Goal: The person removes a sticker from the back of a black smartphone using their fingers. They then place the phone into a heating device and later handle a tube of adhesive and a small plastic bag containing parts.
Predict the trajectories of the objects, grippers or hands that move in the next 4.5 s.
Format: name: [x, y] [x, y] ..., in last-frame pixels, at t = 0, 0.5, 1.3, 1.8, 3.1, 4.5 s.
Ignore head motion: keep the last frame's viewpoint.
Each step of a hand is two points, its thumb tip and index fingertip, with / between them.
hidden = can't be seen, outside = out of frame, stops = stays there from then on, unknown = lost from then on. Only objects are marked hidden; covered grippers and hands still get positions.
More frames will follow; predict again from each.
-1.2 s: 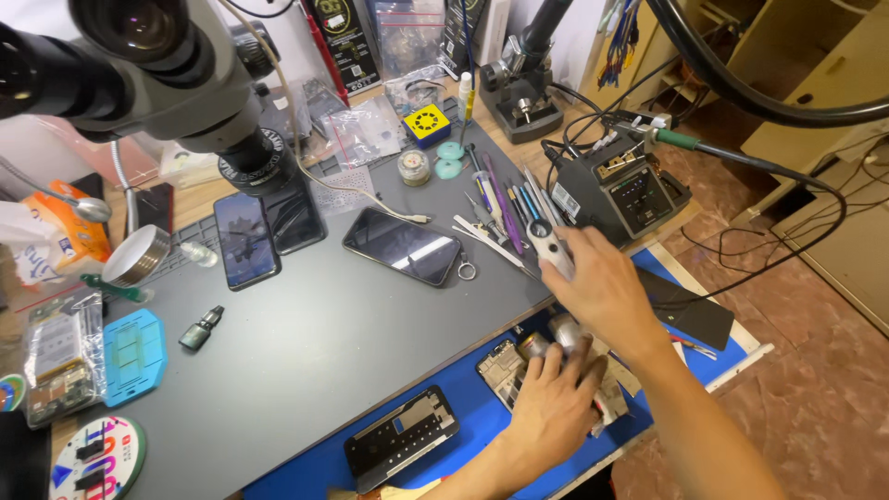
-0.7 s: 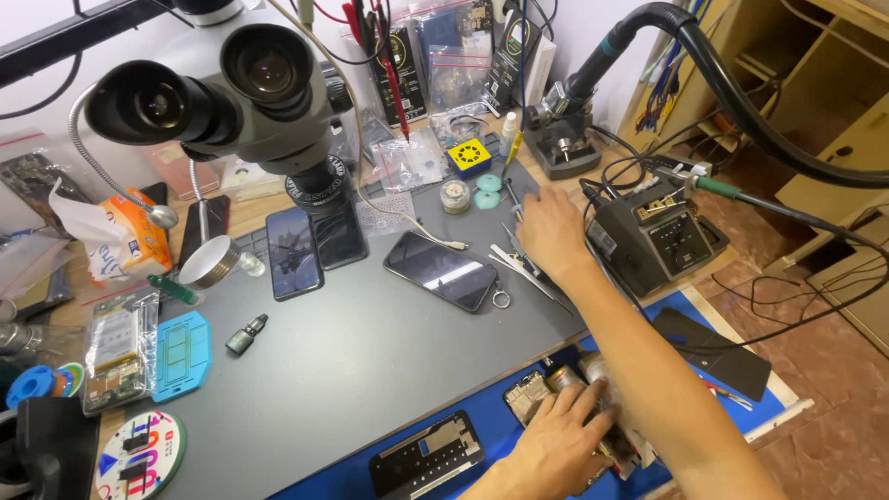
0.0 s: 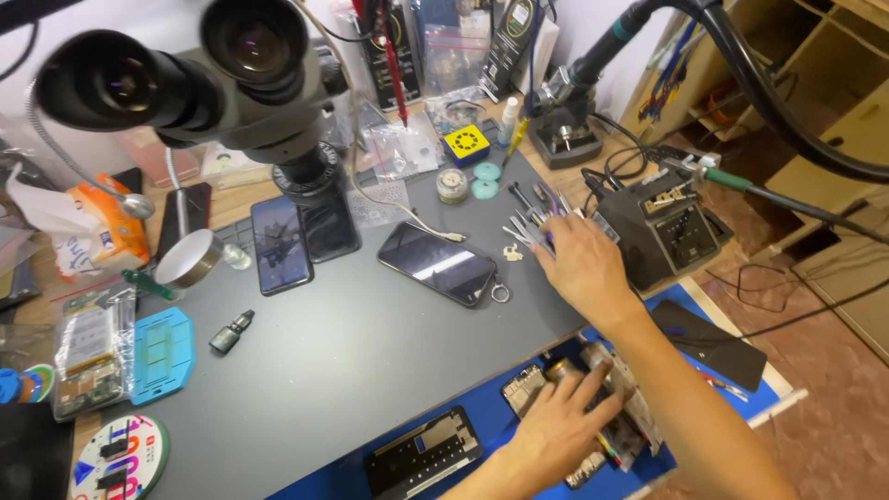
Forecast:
white adhesive tube: [625, 393] [645, 406] [616, 400] [617, 414] [590, 421] [620, 408]
blue-handled cutters: hidden [658, 341] [658, 341] [665, 320] stops
red tweezers: [720, 383] [720, 383] [685, 359] [673, 331] [674, 368] [674, 368]
small plastic bag of parts: hidden hidden hidden hidden [646, 403] [676, 420]
left hand: [591, 443]/[619, 395] [607, 406]/[634, 397] [603, 416]/[627, 394] [591, 414]/[630, 410] [592, 438]/[609, 420] [602, 408]/[645, 406]
right hand: [537, 249]/[546, 234] [666, 387]/[670, 374] [640, 380]/[658, 377] [656, 357]/[663, 346] [646, 392]/[643, 391] [676, 410]/[673, 392]

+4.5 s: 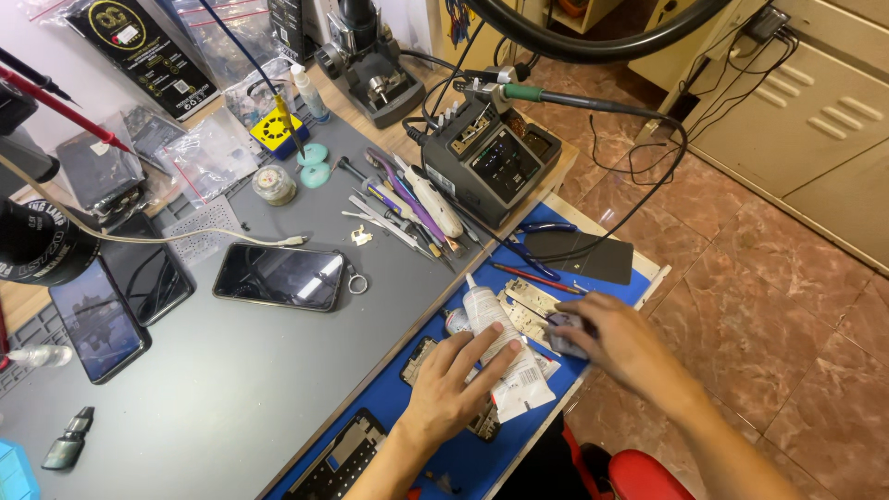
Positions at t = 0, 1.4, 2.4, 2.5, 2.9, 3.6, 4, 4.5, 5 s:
white adhesive tube: [504, 350] [537, 312] stops
black adhesive tube: [458, 324] [527, 342] [498, 328] stops
small plastic bag of parts: [567, 335] [578, 314] [350, 426] [326, 443] outside outside [379, 453] [502, 351] [510, 344]
crumpled white tissue: hidden outside outside outside outside hidden hidden [483, 398] [502, 387]
left hand: [483, 360]/[515, 345] [504, 345]/[506, 301] [340, 434]/[355, 415] [317, 454]/[331, 436] outside outside [367, 460]/[382, 446] [489, 389]/[475, 338] [490, 369]/[500, 335]
right hand: [563, 326]/[560, 309] [554, 323]/[559, 325] [495, 388]/[497, 378] [467, 440]/[466, 432] outside outside [391, 464]/[373, 434] [509, 371]/[501, 341] [530, 359]/[515, 336]

